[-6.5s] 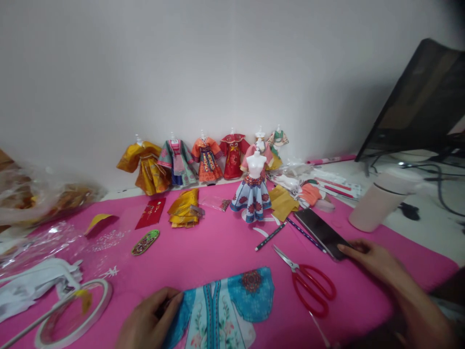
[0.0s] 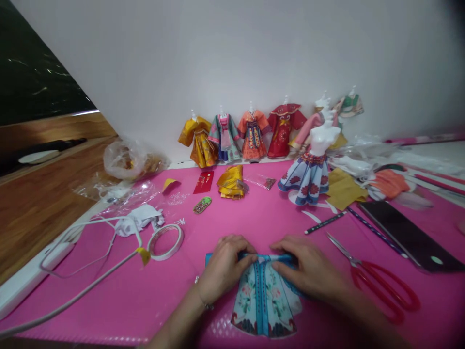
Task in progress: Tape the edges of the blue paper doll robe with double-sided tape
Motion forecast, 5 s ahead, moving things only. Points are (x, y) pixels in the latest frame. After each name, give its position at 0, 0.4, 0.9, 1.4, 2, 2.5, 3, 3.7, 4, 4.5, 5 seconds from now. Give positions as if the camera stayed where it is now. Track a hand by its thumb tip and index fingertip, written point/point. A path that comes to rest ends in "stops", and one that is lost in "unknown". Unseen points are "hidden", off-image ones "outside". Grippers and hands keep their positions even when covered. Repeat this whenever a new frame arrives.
left hand: (256, 258)/(257, 260) (261, 258)/(259, 262) (260, 261)/(255, 268) (256, 251)/(252, 270) (257, 255)/(253, 268) (259, 264)/(254, 272) (259, 260)/(255, 270) (258, 258)/(254, 267) (262, 261)/(259, 266) (256, 255)/(253, 266) (257, 256)/(254, 266)
right hand: (276, 262)/(271, 253) (272, 256)/(272, 264) (272, 257)/(275, 268) (270, 258)/(274, 267) (268, 268)/(269, 268) (269, 266)/(272, 271) (269, 262)/(273, 268) (267, 260)/(271, 265) (269, 258)/(274, 267) stops

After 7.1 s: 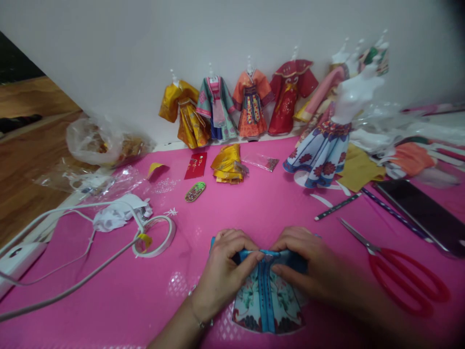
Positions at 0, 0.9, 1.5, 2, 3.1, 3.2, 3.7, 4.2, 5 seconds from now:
left hand: (264, 251)/(258, 263) (265, 259)/(262, 269) (270, 263)/(265, 270) (267, 258)/(264, 268) (273, 267)/(269, 277) (273, 269)/(268, 279) (264, 256)/(259, 272) stops
right hand: (274, 262)/(274, 260) (275, 264)/(273, 260) (276, 258)/(280, 265) (274, 256)/(278, 266) (274, 259)/(282, 269) (274, 260)/(281, 270) (276, 259)/(282, 264) (279, 258)/(284, 269) (277, 264)/(285, 270)

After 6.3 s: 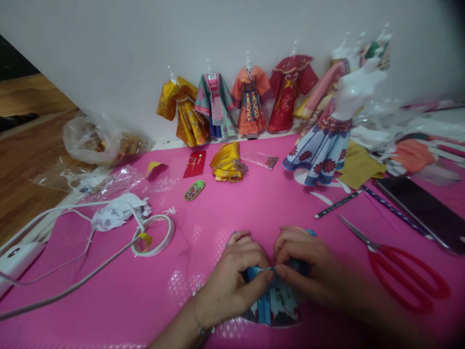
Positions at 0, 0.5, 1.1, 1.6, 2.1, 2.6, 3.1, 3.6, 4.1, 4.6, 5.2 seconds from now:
blue paper doll robe: (270, 292) (276, 294) (279, 292) (273, 275) (271, 256) (274, 250) (273, 260) (270, 266) (266, 261) (268, 259) (269, 259)
left hand: (273, 273)/(266, 287) (280, 285)/(266, 287) (276, 283)/(265, 287) (265, 256)/(258, 256) (248, 236)/(245, 252) (265, 249)/(253, 262) (275, 269)/(266, 271) (271, 260)/(273, 258) (268, 254)/(267, 253) (266, 245)/(264, 256) (263, 246)/(244, 257)
right hand: (276, 266)/(285, 274) (277, 261)/(287, 271) (277, 261)/(287, 271) (287, 243)/(292, 259) (288, 232)/(292, 245) (290, 230)/(294, 244) (284, 239)/(288, 249) (280, 250)/(284, 256) (279, 245)/(283, 257) (279, 244)/(288, 269) (280, 245)/(287, 258)

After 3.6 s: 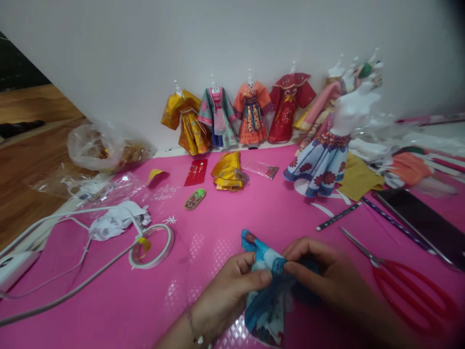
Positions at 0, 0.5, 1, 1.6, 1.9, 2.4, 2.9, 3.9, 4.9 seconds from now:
blue paper doll robe: (273, 281) (269, 276) (272, 273) (272, 274) (275, 270) (279, 268) (278, 273) (275, 272) (278, 282)
left hand: (275, 276)/(277, 273) (272, 269)/(270, 267) (269, 258)/(267, 271) (266, 260)/(247, 271) (252, 241)/(257, 261) (267, 262)/(265, 274) (270, 266)/(267, 277) (260, 266)/(247, 271) (272, 267)/(276, 271)
right hand: (283, 264)/(288, 270) (283, 259)/(286, 272) (283, 258)/(292, 284) (283, 259)/(290, 273) (288, 256)/(295, 268) (287, 260)/(297, 269) (285, 264)/(297, 270) (290, 253)/(294, 269) unknown

